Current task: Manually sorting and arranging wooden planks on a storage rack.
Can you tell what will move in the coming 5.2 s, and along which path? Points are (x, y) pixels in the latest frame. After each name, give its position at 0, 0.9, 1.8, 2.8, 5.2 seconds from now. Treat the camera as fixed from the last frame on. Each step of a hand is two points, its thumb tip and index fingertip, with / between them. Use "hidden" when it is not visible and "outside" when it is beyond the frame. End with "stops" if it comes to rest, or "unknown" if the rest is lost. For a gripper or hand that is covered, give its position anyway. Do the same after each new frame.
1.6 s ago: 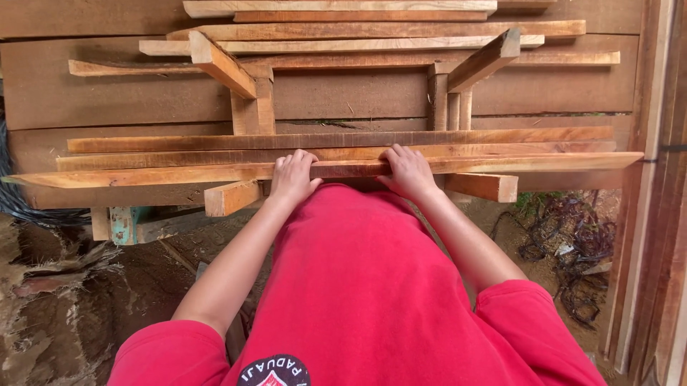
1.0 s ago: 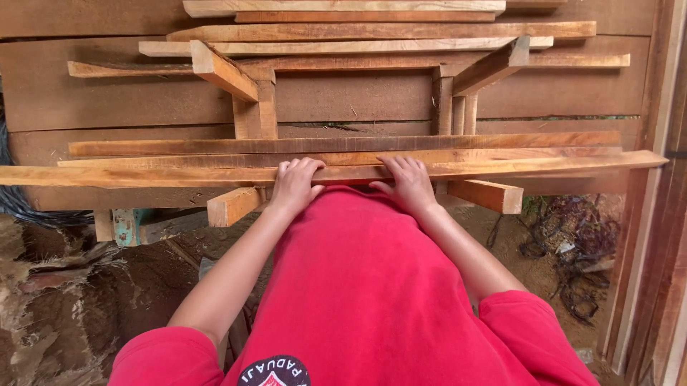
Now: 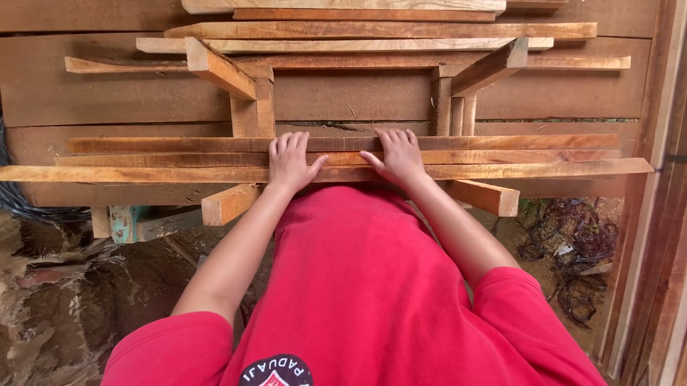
left hand: (323, 158)/(307, 134) (326, 150)/(306, 129) (332, 154)/(307, 131) (343, 143)/(310, 137) outside
right hand: (362, 153)/(376, 129) (361, 178)/(356, 158) (360, 178)/(360, 159) (362, 128)/(376, 128) outside

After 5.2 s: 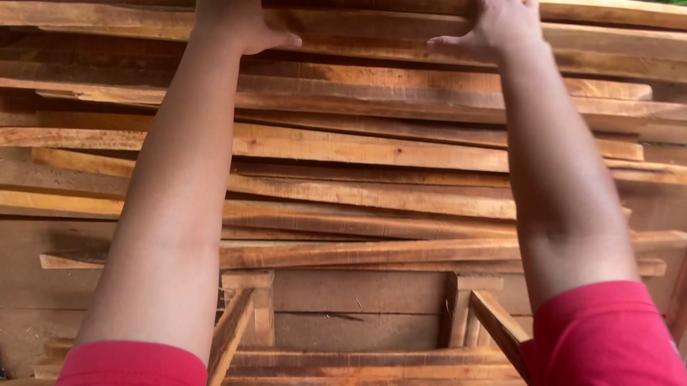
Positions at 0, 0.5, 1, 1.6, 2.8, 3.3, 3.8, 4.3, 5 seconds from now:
long pale wooden plank: (354, 26) (364, 11) (365, 29) (354, 77) (369, 169) outside (324, 378) (325, 296) (326, 320)
left hand: (298, 40)/(261, 0) (309, 39)/outside (301, 53)/outside (294, 135)/(267, 72) (292, 189)/(276, 149) outside outside/(288, 379) (300, 313)/(292, 289) (321, 334)/(306, 304)
right hand: (426, 44)/(473, 9) (431, 29)/(473, 11) (436, 59)/(464, 40) (436, 156)/(465, 81) (487, 210)/(514, 176) outside outside/(443, 366) (407, 311)/(416, 286) (381, 333)/(394, 315)

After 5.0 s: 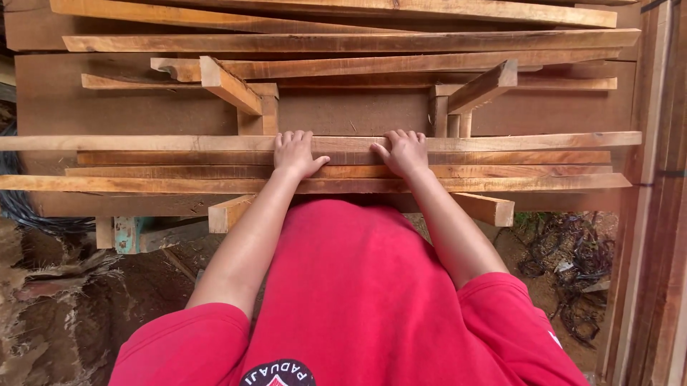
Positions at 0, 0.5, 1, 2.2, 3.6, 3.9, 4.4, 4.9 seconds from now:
long pale wooden plank: (327, 144) (332, 158) (333, 166) (332, 167) (335, 173) (335, 172) (335, 168) (331, 167)
left hand: (324, 157)/(309, 135) (319, 166)/(307, 151) (318, 171)/(313, 158) (313, 184)/(303, 156) (313, 189)/(307, 167) (313, 188)/(309, 159) stops
right hand: (375, 145)/(386, 135) (379, 163)/(386, 148) (379, 176)/(382, 158) (374, 176)/(378, 160) (372, 183)/(378, 171) (371, 180)/(376, 165) (366, 177)/(367, 161) (368, 176)/(368, 159)

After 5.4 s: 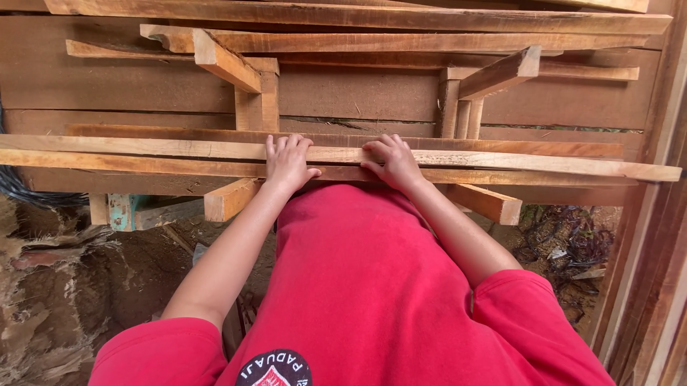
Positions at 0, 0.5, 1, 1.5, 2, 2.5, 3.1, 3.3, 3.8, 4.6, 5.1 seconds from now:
brown wooden plank with dark face: (360, 16) (360, 16) (360, 16) (360, 16) (360, 16) (360, 16) outside outside (349, 109) (346, 125) (345, 124)
left hand: (316, 173)/(309, 144) (317, 174)/(310, 147) (316, 176)/(312, 145) (327, 167)/(314, 142) (325, 139)/(312, 138) (329, 49)/(319, 26) (321, 3)/outside (340, 9)/outside (317, 125)/(311, 109) (352, 142)/(321, 121) (348, 146)/(323, 120)
right hand: (365, 165)/(366, 149) (364, 164)/(367, 149) (363, 162)/(366, 147) (363, 155)/(370, 142) (368, 138)/(379, 141) (396, 34)/(418, 7) (418, 4)/outside (444, 13)/outside (400, 134)/(406, 127) (372, 124)/(382, 119) (370, 126)/(390, 122)

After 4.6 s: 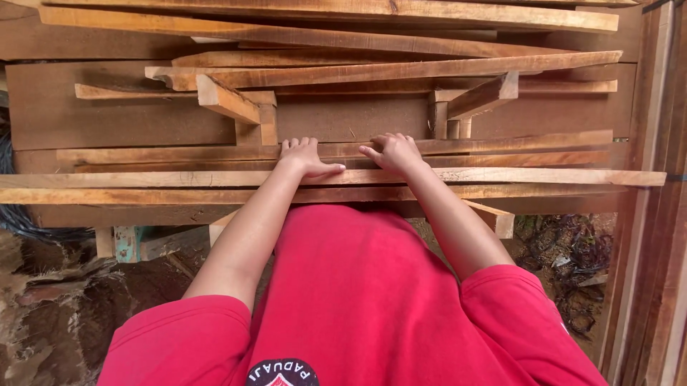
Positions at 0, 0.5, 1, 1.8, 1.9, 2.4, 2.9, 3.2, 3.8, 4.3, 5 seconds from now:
left hand: (344, 167)/(314, 147) (341, 170)/(316, 146) (336, 172)/(316, 152) (339, 178)/(316, 156) (338, 178)/(316, 156) (334, 176)/(318, 154) (341, 177)/(316, 151) stops
right hand: (363, 149)/(372, 142) (361, 151)/(380, 146) (361, 165)/(369, 150) (360, 166)/(371, 154) (360, 166)/(371, 154) (362, 164)/(372, 153) (361, 160)/(371, 149) (362, 164)/(371, 150) (357, 163)/(359, 145) (352, 161)/(355, 148) (350, 173)/(356, 147)

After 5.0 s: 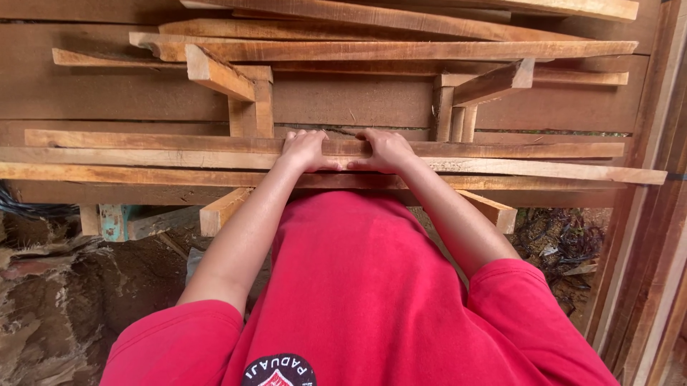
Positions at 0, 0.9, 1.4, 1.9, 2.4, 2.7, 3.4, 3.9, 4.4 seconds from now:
yellowish wooden plank with knot: hidden hidden hidden hidden outside outside outside outside (402, 28)
left hand: (341, 167)/(325, 141) (342, 171)/(332, 137) (339, 172)/(331, 139) (332, 188)/(335, 135) (330, 193)/(334, 136) (353, 145)/(332, 141) outside outside (333, 76)/(307, 79)
right hand: (352, 165)/(359, 138) (354, 169)/(364, 135) (357, 172)/(363, 139) (359, 171)/(363, 137) (354, 170)/(363, 142) (352, 132)/(360, 131) outside outside (416, 89)/(434, 92)

